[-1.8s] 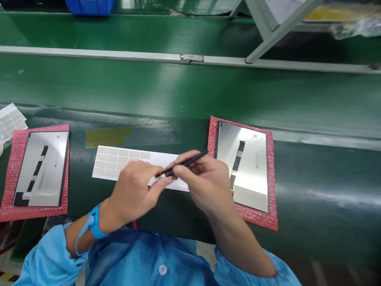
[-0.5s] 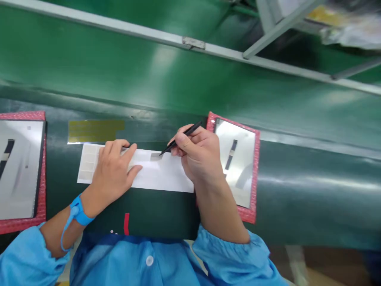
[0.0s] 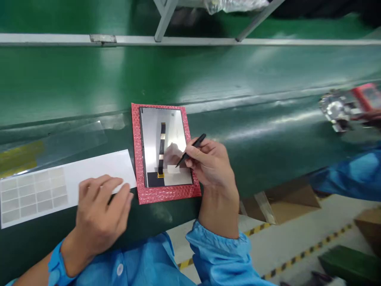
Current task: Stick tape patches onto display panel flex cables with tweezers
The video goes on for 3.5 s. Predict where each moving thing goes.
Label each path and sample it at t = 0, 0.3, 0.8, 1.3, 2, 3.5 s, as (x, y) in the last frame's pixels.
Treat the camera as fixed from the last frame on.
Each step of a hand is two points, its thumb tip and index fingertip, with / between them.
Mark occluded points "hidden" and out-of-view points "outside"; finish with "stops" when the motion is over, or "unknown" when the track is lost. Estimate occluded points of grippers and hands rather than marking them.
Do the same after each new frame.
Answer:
black tweezers: (191, 150) (198, 153) (188, 156) stops
gray tape patch: (173, 169) (177, 175) (169, 180) stops
left hand: (123, 192)/(129, 187) (158, 187)/(159, 173) (159, 188)/(159, 174) (156, 189)/(159, 175) (156, 189)/(159, 176) (156, 191)/(164, 181)
right hand: (183, 147)/(188, 151) (188, 149)/(196, 149) (174, 154)/(185, 155) (173, 156)/(184, 156) stops

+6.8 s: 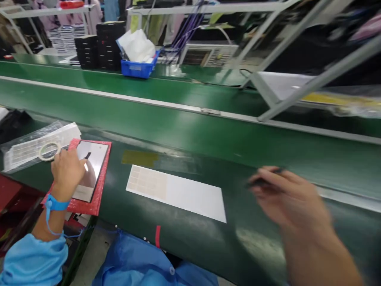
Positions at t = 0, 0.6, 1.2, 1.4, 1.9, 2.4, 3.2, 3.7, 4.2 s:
black tweezers: (265, 178) (176, 147) (175, 147) (175, 147) (178, 146) (189, 146) (195, 147) (190, 150) (192, 150)
yellow tape patch: hidden hidden (161, 158) (161, 158) (163, 157) (171, 157) (168, 163) stops
left hand: (89, 159)/(87, 157) (158, 164)/(157, 156) (158, 165)/(159, 157) (158, 165)/(159, 157) (158, 165)/(158, 156) (155, 162)/(158, 155) (167, 161)/(168, 166) (168, 162)/(169, 166) (165, 153)/(169, 164)
right hand: (254, 168)/(265, 175) (168, 145)/(175, 146) (167, 145)/(174, 146) (166, 145)/(174, 146) (170, 143)/(178, 145) (184, 140)/(189, 144) (188, 143)/(194, 146) (183, 146)/(189, 148) (185, 145)/(192, 149)

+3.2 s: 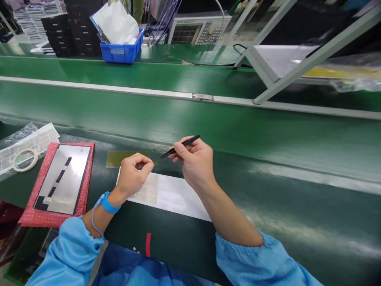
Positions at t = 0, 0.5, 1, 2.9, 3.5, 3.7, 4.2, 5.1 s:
black tweezers: (180, 146) (175, 150) (177, 150) outside outside outside outside outside
yellow tape patch: (155, 164) (154, 164) (153, 162) (349, 161) outside outside outside outside
left hand: (152, 164)/(153, 169) (153, 164)/(154, 168) (149, 156)/(155, 166) (255, 122)/(202, 136) (376, 110)/(358, 104) outside/(379, 99) (372, 103)/(358, 94) outside
right hand: (172, 142)/(180, 144) (167, 146)/(175, 147) (169, 146)/(178, 147) outside outside outside outside outside

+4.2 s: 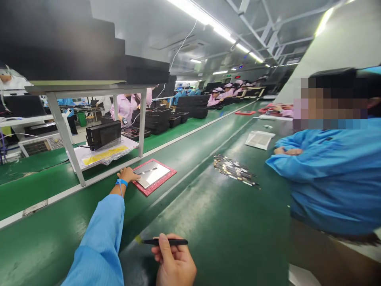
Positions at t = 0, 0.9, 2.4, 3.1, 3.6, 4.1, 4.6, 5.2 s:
black tweezers: (165, 241) (182, 234) outside outside outside outside stops
display panel on pink bubble wrap: (151, 175) (122, 190) outside stops
yellow tape patch: (139, 239) (161, 222) outside outside outside outside outside outside
left hand: (137, 176)/(132, 172) (108, 184)/(110, 183) outside outside outside outside outside outside
right hand: (156, 236)/(165, 238) (181, 223)/(184, 232) outside outside outside outside stops

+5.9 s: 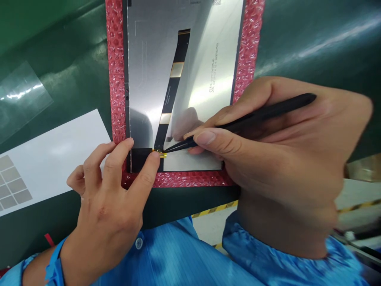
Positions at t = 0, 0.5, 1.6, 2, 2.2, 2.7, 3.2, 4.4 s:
black tweezers: (239, 124) (263, 118) (254, 122) (216, 130) (40, 195) (38, 199) (24, 205) (209, 122)
gray tape patch: hidden hidden hidden (21, 221) (21, 221) (21, 221) (22, 224) (167, 159)
left hand: (129, 176)/(155, 157) (128, 181)/(166, 152) (117, 186)/(123, 169) (81, 231)/(85, 213) (41, 210)/(31, 192) (48, 211)/(34, 192) (49, 211)/(36, 193) (128, 180)/(133, 165)
right hand: (183, 130)/(208, 133) (203, 117)/(233, 122) (206, 107)/(240, 123) (174, 118)/(212, 122) (24, 197)/(50, 187) (24, 203)/(45, 195) (4, 216)/(40, 195) (183, 115)/(225, 88)

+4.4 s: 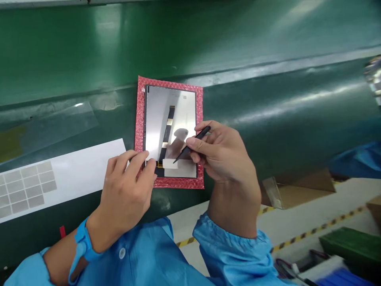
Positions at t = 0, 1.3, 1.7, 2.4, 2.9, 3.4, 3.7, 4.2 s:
left hand: (147, 174)/(153, 163) (150, 172)/(155, 160) (150, 172)/(155, 160) (149, 172)/(160, 163) (150, 172)/(160, 164) (149, 172)/(159, 164) (159, 177)/(162, 164) (164, 184)/(160, 162)
right hand: (181, 139)/(197, 130) (178, 142)/(193, 135) (179, 142)/(194, 136) (179, 143)/(194, 136) (176, 142)/(196, 137) (181, 142)/(198, 136) (187, 142)/(203, 135) (188, 143)/(200, 135)

